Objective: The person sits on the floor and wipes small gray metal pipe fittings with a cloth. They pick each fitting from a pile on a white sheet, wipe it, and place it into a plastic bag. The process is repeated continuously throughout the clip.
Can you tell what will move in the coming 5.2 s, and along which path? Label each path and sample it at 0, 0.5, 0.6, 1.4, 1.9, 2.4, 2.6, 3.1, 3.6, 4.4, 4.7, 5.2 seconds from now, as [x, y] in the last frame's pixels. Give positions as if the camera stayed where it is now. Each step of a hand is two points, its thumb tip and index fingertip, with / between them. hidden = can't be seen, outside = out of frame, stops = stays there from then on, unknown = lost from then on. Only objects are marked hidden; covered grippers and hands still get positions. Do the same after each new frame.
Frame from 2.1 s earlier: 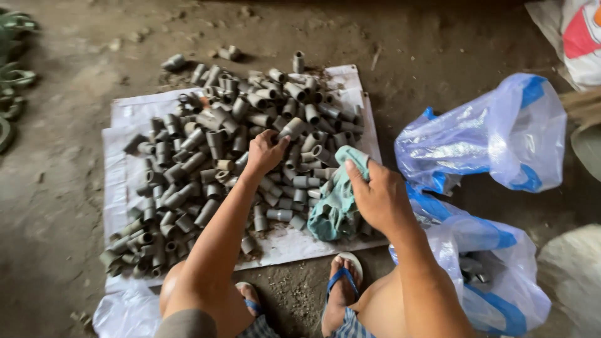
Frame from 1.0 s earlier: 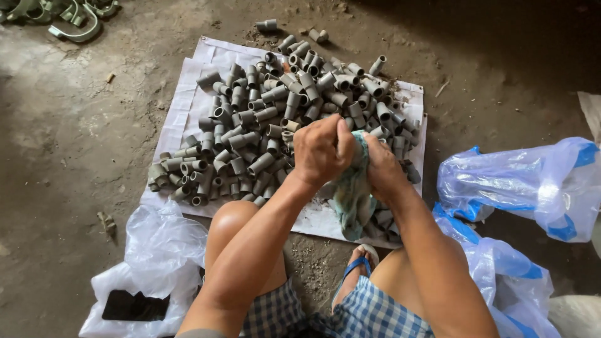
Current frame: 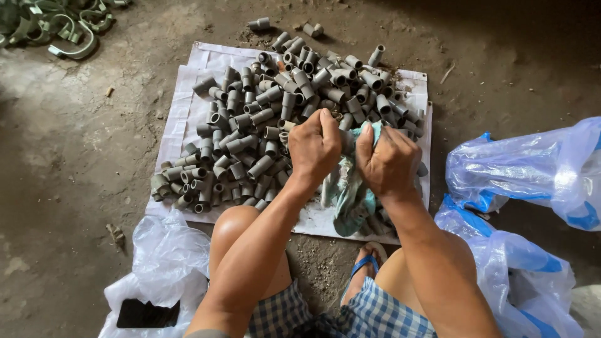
gray pipe fitting: [347, 141] [339, 114] [346, 110] [358, 146] [354, 140] [353, 138] [355, 148] [357, 143] hidden hidden hidden [361, 141]
teal cloth rag: [353, 183] [382, 155] [376, 156] [364, 179] [358, 180] [353, 177] [355, 177] [362, 167] [363, 161] [356, 169] [347, 181] [363, 172]
left hand: [323, 113]/[330, 137] [309, 98]/[324, 98] [317, 102]/[328, 98] [359, 170]/[358, 145] [366, 168]/[360, 144] [358, 165]/[353, 140] [355, 175]/[357, 148] [367, 165]/[361, 150] [350, 159]/[350, 144] [350, 154]/[350, 139] [348, 157]/[349, 144] [362, 167]/[370, 139]
right hand: [366, 129]/[371, 149] [428, 112]/[398, 106] [420, 112]/[397, 118] [358, 139]/[371, 135] [355, 134]/[369, 137] [356, 147]/[358, 137] [354, 161]/[361, 143] [370, 123]/[375, 142] [384, 111]/[379, 144] [357, 134]/[366, 131] [339, 148]/[350, 162] [369, 127]/[359, 129]

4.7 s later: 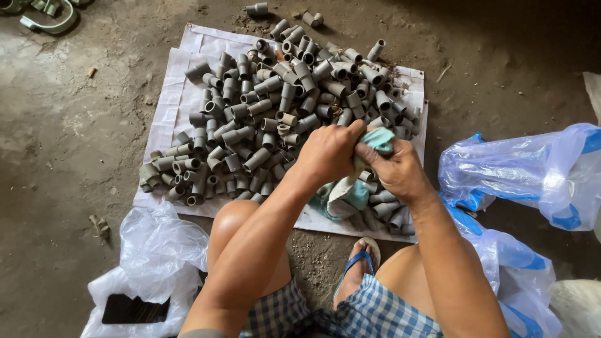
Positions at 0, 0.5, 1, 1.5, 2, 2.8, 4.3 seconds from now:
gray pipe fitting: hidden [368, 138] [377, 145] [364, 149] [366, 139] [352, 128] [358, 129]
teal cloth rag: [355, 178] [370, 170] [376, 176] [363, 182] [371, 169] [358, 169] [375, 165]
left hand: [353, 153]/[354, 141] [368, 164]/[377, 136] [383, 175]/[386, 164] [374, 170]/[371, 167] [352, 121]/[359, 132] [342, 109]/[344, 128] [350, 99]/[350, 112]
right hand: [348, 144]/[358, 159] [379, 124]/[367, 126] [395, 122]/[373, 143] [360, 159]/[364, 147] [381, 126]/[378, 147] [354, 133]/[363, 146] [426, 110]/[402, 125]

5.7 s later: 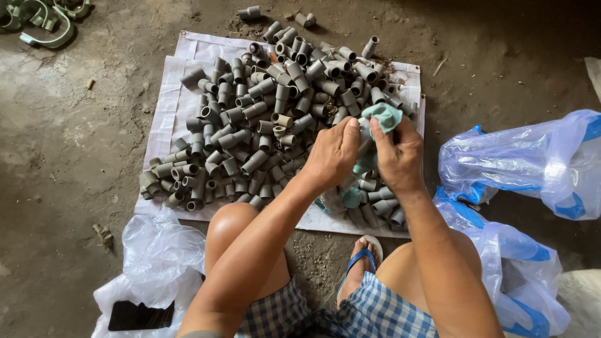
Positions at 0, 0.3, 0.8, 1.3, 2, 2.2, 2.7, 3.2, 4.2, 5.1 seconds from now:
gray pipe fitting: [364, 134] [365, 127] [356, 139] [331, 135] [350, 144] [353, 127] [332, 128] [319, 116] stops
teal cloth rag: [364, 161] [366, 155] [351, 175] [339, 176] [337, 196] [341, 184] [333, 178] [331, 180] [329, 187] [331, 187]
left hand: [356, 122]/[359, 141] [364, 124]/[362, 136] [342, 124]/[341, 137] [324, 122]/[327, 135] [338, 113]/[342, 126] [356, 106]/[350, 91] [321, 91]/[320, 90] [327, 87]/[326, 88] [327, 99]/[320, 99] [336, 98]/[330, 97]
right hand: [373, 118]/[372, 117] [379, 116]/[373, 119] [360, 133]/[364, 135] [333, 145]/[343, 142] [341, 167]/[336, 156] [343, 136]/[346, 162] [321, 140]/[331, 140] [326, 158]/[322, 166] [322, 187]/[308, 160] [334, 182]/[325, 173]

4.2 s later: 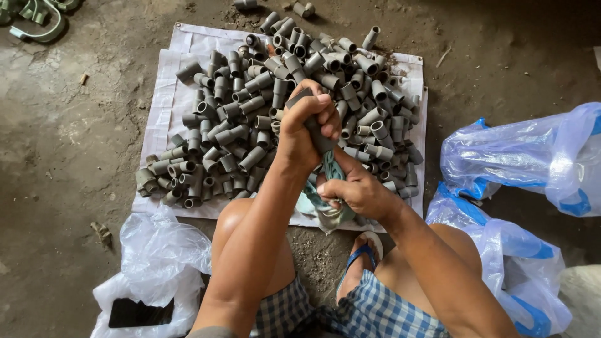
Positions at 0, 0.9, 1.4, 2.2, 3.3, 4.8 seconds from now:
gray pipe fitting: [313, 120] [315, 117] [337, 114] [337, 124] [347, 143] [347, 139]
teal cloth rag: [327, 188] [328, 188] [332, 199] [330, 186] [334, 199] [390, 154]
left hand: [324, 97]/[317, 97] [334, 96]/[328, 94] [329, 107]/[336, 98] [332, 100]/[330, 75] [388, 146]/[374, 137] [370, 155]/[364, 121]
right hand: [320, 188]/[304, 161] [332, 183]/[323, 174] [339, 149]/[351, 161] [332, 158]/[329, 172] [344, 166]/[337, 150] [444, 109]/[419, 103]

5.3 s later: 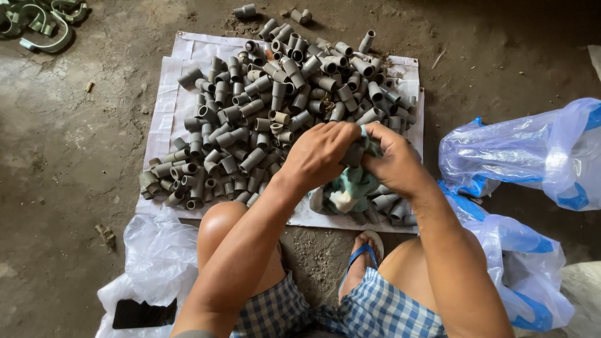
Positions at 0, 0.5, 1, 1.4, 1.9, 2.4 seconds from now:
gray pipe fitting: [352, 153] [338, 166] [346, 149] [338, 151] [344, 148] [329, 153]
teal cloth rag: [351, 181] [344, 191] [338, 186] [335, 187] [338, 187] [325, 194]
left hand: [342, 155]/[353, 137] [338, 184]/[338, 158] [342, 122]/[334, 141] [339, 129]/[330, 147] [336, 115]/[324, 145] [315, 103]/[324, 87]
right hand: [353, 160]/[349, 140] [344, 159]/[342, 157] [348, 148]/[342, 162] [350, 152]/[344, 145] [359, 150]/[351, 144] [335, 165]/[323, 159]

